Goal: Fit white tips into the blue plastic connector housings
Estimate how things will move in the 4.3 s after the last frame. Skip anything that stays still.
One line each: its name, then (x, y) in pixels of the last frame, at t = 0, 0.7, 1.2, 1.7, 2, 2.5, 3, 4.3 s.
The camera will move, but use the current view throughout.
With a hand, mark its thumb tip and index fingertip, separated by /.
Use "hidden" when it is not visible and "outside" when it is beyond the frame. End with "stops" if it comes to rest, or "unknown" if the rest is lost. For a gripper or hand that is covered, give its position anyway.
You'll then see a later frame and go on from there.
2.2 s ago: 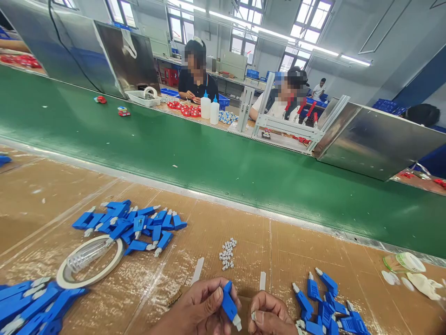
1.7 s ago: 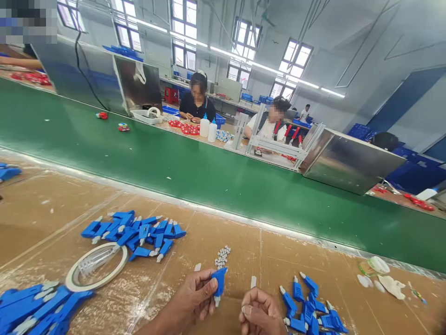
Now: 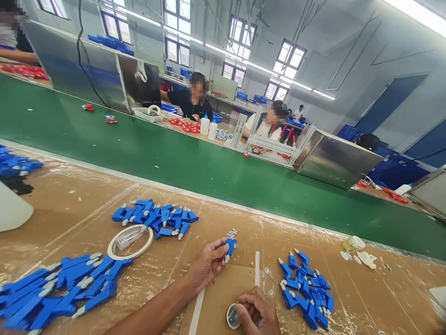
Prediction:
blue plastic connector housing: (230, 248) (233, 245) (234, 258) (234, 258) (236, 263) (239, 266) stops
thin wooden applicator stick: hidden hidden hidden (232, 314) (239, 306) (248, 277) (246, 272) (245, 309)
left hand: (231, 246)/(232, 244) (232, 241)/(236, 240) (234, 255)/(238, 252) (235, 254)/(238, 252) (236, 259)/(241, 257) (241, 262)/(244, 267) stops

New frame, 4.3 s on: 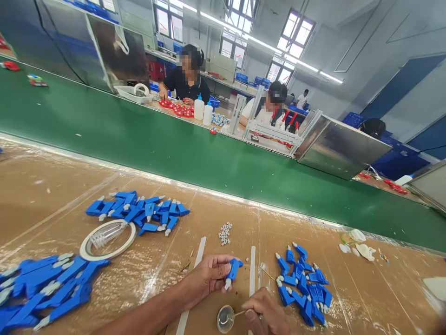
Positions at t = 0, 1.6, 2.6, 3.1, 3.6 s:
left hand: (234, 267)/(240, 267) (231, 257)/(238, 257) (232, 261)/(236, 255) (231, 267)/(234, 258) (229, 273)/(231, 263)
right hand: (250, 314)/(238, 310) (244, 263)/(241, 266) unknown

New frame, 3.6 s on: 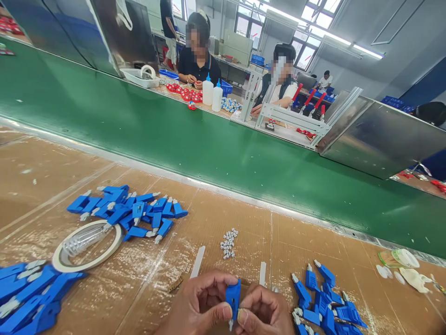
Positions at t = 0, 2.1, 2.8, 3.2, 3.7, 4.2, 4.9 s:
blue plastic connector housing: hidden hidden hidden (298, 288) (235, 293) (229, 280) (232, 285)
left hand: (229, 310)/(234, 288) (161, 179)/(154, 182) (237, 266)/(237, 259) (235, 276)/(239, 269) (239, 291)/(243, 277) (230, 278)/(235, 266) (231, 283)/(237, 268)

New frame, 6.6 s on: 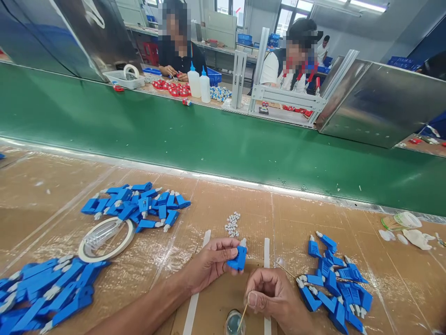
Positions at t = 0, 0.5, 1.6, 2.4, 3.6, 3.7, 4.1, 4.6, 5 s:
blue plastic connector housing: (238, 258) (245, 273) (246, 278) (244, 279) (213, 222) (214, 222) (215, 225) (234, 255) (237, 255)
thin wooden applicator stick: (243, 315) (264, 274) (260, 273) (281, 271) hidden hidden hidden hidden hidden
left hand: (240, 251)/(244, 253) (249, 264)/(252, 270) (250, 271)/(254, 276) (248, 271)/(253, 273) (212, 218)/(217, 212) (213, 219)/(218, 213) (215, 221)/(222, 217) (237, 247)/(241, 248) (238, 248)/(242, 251)
right hand: (247, 301)/(246, 305) (278, 279)/(275, 275) (269, 276)/(265, 275) (293, 262)/(288, 262) unknown

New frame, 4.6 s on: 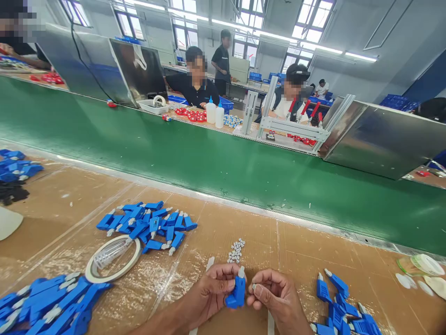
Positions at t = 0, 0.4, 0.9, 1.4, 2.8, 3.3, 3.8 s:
blue plastic connector housing: (237, 291) (240, 292) (240, 297) (243, 296) (171, 210) hidden hidden
left hand: (240, 283)/(244, 283) (242, 284)/(245, 287) (242, 286)/(243, 290) (246, 289)/(246, 294) (177, 212)/(184, 214) (219, 245)/(225, 247) (246, 281)/(254, 280)

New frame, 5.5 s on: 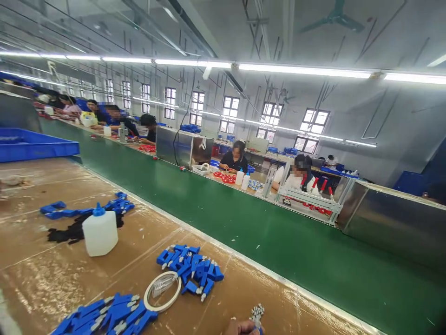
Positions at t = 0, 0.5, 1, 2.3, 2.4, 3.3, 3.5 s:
blue plastic connector housing: hidden hidden outside outside outside (243, 324) (238, 311)

